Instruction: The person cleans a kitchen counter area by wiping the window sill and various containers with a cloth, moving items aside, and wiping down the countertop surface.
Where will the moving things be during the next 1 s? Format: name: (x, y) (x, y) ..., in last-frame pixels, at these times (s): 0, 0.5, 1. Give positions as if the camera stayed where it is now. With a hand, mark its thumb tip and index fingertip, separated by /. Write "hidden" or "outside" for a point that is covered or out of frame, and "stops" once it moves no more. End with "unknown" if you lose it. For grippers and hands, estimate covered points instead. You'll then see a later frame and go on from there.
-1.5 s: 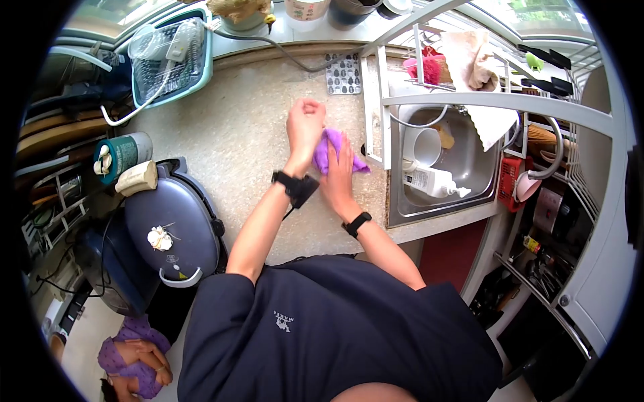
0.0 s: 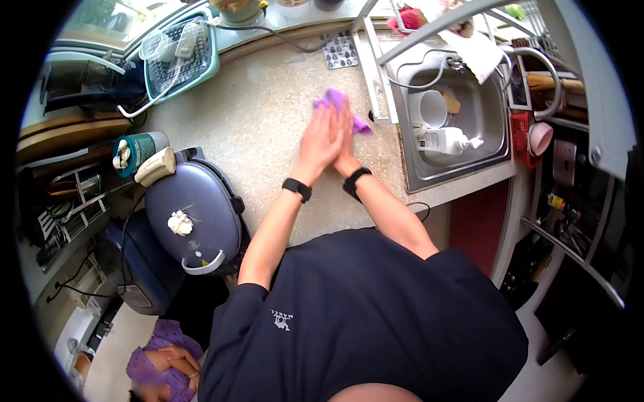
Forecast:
purple cloth: (339, 110) (369, 157) (342, 120)
left hand: (340, 131)/(326, 107) (361, 163)/(349, 147) (355, 119)/(353, 102)
right hand: (317, 121)/(331, 98) (361, 160)/(374, 141) (393, 147)/(391, 143)

